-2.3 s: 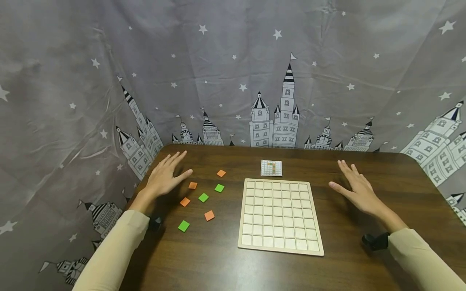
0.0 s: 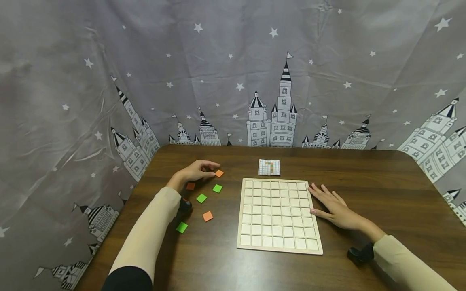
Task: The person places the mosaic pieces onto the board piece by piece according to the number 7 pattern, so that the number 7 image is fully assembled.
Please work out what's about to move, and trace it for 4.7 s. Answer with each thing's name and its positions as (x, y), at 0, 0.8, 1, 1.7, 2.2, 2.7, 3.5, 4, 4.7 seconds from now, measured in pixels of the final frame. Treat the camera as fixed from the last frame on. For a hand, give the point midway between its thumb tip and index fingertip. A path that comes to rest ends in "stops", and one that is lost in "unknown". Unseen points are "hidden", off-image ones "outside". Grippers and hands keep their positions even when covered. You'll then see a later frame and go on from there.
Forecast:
orange square mosaic tile: (219, 173) (219, 174) (219, 174) (226, 170) (241, 173) (255, 181) (265, 188) (266, 191) (266, 192)
left hand: (209, 170) (209, 173) (209, 174) (217, 171) (231, 174) (246, 181) (256, 188) stops

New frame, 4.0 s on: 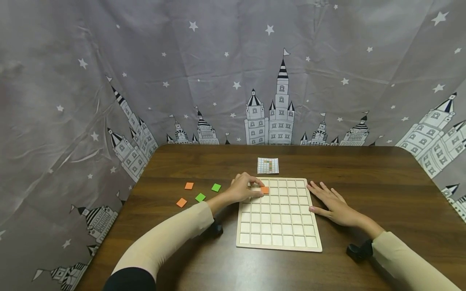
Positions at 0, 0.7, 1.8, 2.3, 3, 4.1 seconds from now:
left hand: (255, 190) (255, 190) (223, 179) (210, 183) (208, 188) (206, 187)

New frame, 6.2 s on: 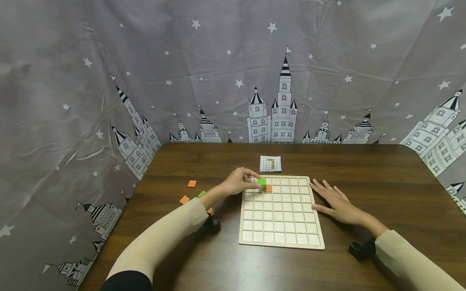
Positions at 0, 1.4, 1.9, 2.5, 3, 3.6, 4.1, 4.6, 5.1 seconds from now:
green square mosaic tile: (262, 181) (274, 187) stops
left hand: (252, 182) (265, 187) (266, 188) (267, 188) (267, 188) (265, 180) (246, 167) (222, 166) (199, 169)

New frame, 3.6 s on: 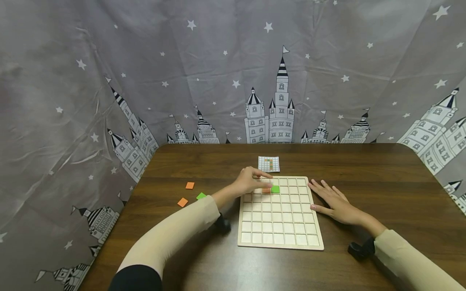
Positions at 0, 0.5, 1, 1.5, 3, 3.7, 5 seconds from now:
orange square mosaic tile: hidden (189, 185) (189, 185) (189, 185) (190, 185) (190, 184) (214, 178)
left hand: (263, 181) (244, 168) (219, 168) (196, 170) (181, 186) (181, 185) (205, 179)

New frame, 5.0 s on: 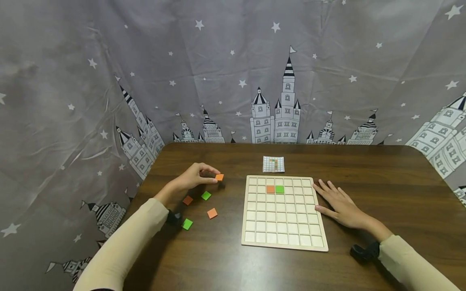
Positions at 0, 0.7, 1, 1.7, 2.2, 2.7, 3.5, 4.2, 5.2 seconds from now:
orange square mosaic tile: (219, 177) (246, 176) (255, 177) (274, 179) (284, 185) (288, 188) stops
left hand: (210, 177) (237, 177) (247, 178) (265, 180) (274, 185) (279, 188) (280, 189) (280, 187) (240, 177)

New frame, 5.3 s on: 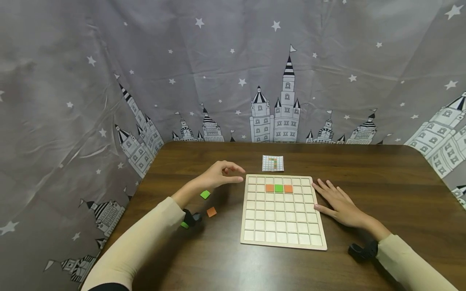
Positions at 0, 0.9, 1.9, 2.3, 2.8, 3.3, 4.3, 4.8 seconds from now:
green square mosaic tile: (205, 194) (205, 194) (205, 194) (205, 195) (206, 192) (213, 185) (234, 185) (249, 186)
left hand: (234, 176) (198, 185) (196, 193) (195, 194) (196, 191) (203, 185) (224, 186) (238, 186)

